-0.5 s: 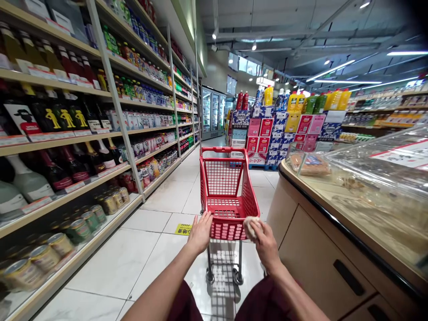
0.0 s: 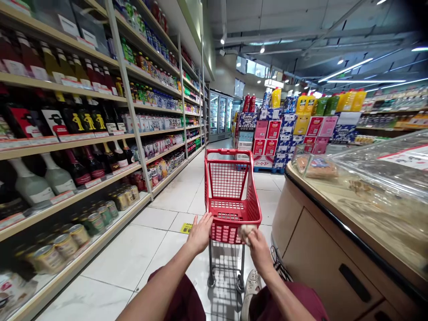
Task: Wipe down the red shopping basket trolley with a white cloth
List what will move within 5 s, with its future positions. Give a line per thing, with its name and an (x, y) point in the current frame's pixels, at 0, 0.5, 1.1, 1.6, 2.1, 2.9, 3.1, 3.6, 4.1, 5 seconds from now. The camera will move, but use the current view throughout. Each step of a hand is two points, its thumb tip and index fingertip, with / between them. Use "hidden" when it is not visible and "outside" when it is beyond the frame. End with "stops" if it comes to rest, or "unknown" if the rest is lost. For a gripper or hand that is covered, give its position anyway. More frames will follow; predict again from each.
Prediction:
white cloth: (245, 233) (225, 246) (221, 250) (230, 247) (223, 261) (243, 243) (239, 240) (218, 238) (218, 252) (250, 237)
left hand: (205, 231)/(214, 218) (224, 246)/(225, 244) (202, 252)/(204, 244) (225, 249)/(229, 241) (230, 260)/(228, 256) (215, 250)/(218, 241) (212, 246)/(214, 238) (204, 244)/(204, 236) (204, 243)/(205, 235) (220, 236)/(221, 232)
right hand: (252, 245)/(245, 239) (225, 260)/(223, 243) (219, 250)/(211, 243) (230, 252)/(228, 243) (227, 273)/(225, 253) (247, 249)/(242, 245) (246, 249)/(240, 244) (225, 246)/(219, 242) (226, 249)/(218, 244) (248, 240)/(247, 239)

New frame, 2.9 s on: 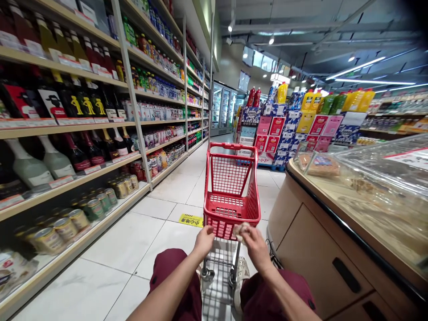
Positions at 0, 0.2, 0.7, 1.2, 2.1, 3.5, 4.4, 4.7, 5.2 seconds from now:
red shopping basket trolley: (230, 198) (230, 197) (229, 198) (229, 199) (233, 188) (230, 198) (232, 195) (232, 195) (229, 197)
white cloth: (240, 232) (236, 229) (215, 226) (215, 240) (248, 227) (211, 236) (250, 223) (255, 220) (247, 219)
left hand: (213, 237)/(216, 230) (209, 234)/(212, 227) (201, 232)/(202, 225) (201, 231)/(203, 223) (218, 225)/(219, 221) (201, 230)/(201, 222) (221, 235)/(225, 226) (211, 218)/(217, 207) (208, 224)/(214, 211)
right hand: (244, 238)/(239, 234) (243, 238)/(237, 233) (223, 234)/(216, 231) (223, 237)/(216, 232) (245, 229)/(244, 229) (215, 232)/(210, 230) (254, 236)/(249, 232) (261, 230)/(254, 227) unknown

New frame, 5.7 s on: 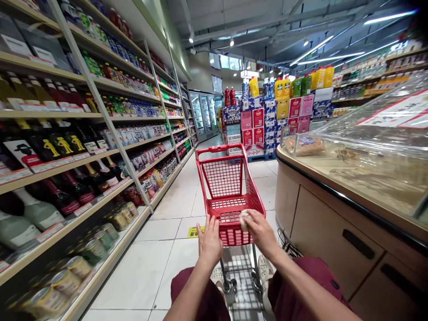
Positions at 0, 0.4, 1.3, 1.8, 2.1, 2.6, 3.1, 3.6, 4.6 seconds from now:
white cloth: (244, 219) (233, 219) (227, 218) (250, 216) (249, 214) (235, 218) (227, 221) (256, 211) (231, 217)
right hand: (248, 224)/(242, 218) (237, 225)/(231, 218) (243, 225)/(232, 214) (255, 226)/(247, 211) (252, 227)/(241, 215) (246, 228)/(237, 216) (241, 230)/(232, 220) (251, 225)/(243, 213) (244, 228)/(234, 216)

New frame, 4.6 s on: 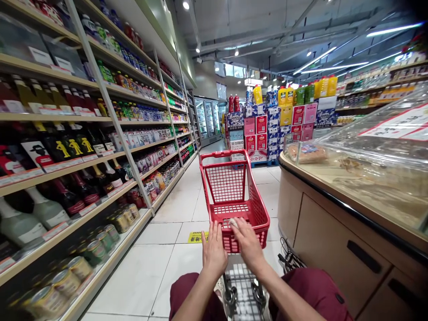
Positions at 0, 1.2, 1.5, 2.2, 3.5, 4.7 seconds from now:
red shopping basket trolley: (232, 208) (232, 206) (232, 206) (232, 207) (223, 199) (208, 200)
white cloth: (233, 223) (242, 220) (233, 221) (240, 221) (250, 215) (236, 199)
left hand: (219, 250)/(220, 225) (219, 248)/(222, 226) (221, 246)/(223, 225) (222, 240)/(223, 224) (235, 223)/(237, 207) (210, 215)/(211, 200)
right hand: (246, 234)/(236, 222) (254, 232)/(244, 218) (246, 234)/(235, 222) (247, 233)/(237, 220) (260, 228)/(250, 211) (248, 206)/(240, 197)

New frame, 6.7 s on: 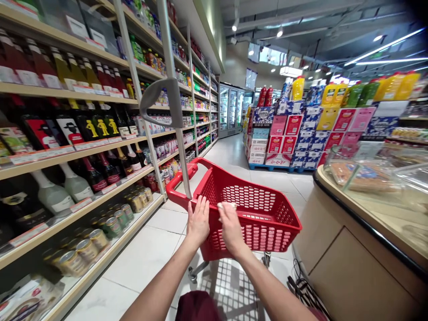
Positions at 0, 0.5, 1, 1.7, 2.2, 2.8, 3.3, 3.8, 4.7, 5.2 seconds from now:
white cloth: (224, 209) (265, 216) (292, 224) (276, 238) (252, 226) (234, 216) (220, 223) (196, 219) (233, 218) (250, 239)
left hand: (203, 219)/(207, 201) (222, 224)/(226, 207) (235, 230)/(237, 213) (224, 227)/(229, 208) (215, 235)/(220, 217) (191, 210)/(198, 197) (188, 208)/(197, 196) (186, 205)/(195, 195) (205, 215)/(210, 205) (225, 223)/(228, 210)
right hand: (229, 219)/(222, 206) (275, 230)/(265, 216) (289, 234)/(283, 221) (279, 250)/(270, 238) (256, 241)/(248, 231) (238, 233)/(231, 224) (223, 229)/(215, 223) (197, 224)/(190, 219) (237, 232)/(228, 223) (257, 242)/(245, 233)

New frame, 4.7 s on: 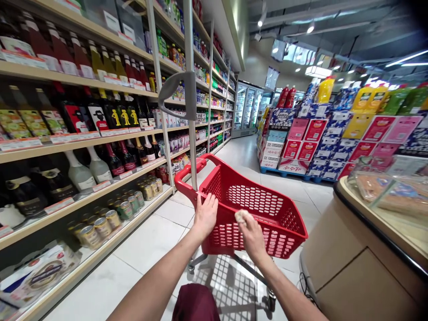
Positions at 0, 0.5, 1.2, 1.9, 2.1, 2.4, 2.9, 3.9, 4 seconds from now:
white cloth: (241, 217) (256, 240) (283, 249) (277, 223) (310, 239) (284, 225) (296, 230) (271, 219) (276, 220)
left hand: (213, 209)/(219, 201) (232, 220)/(236, 208) (241, 228)/(246, 212) (239, 228)/(244, 210) (239, 230)/(245, 212) (239, 228)/(245, 212) (240, 231)/(245, 213) (246, 231)/(249, 213) (246, 232)/(250, 213)
right hand: (243, 231)/(235, 221) (264, 245)/(252, 234) (291, 255)/(277, 244) (287, 241)/(277, 223) (309, 245)/(302, 227) (296, 240)/(284, 223) (297, 238)/(287, 224) (282, 236)/(271, 219) (284, 236)/(273, 220)

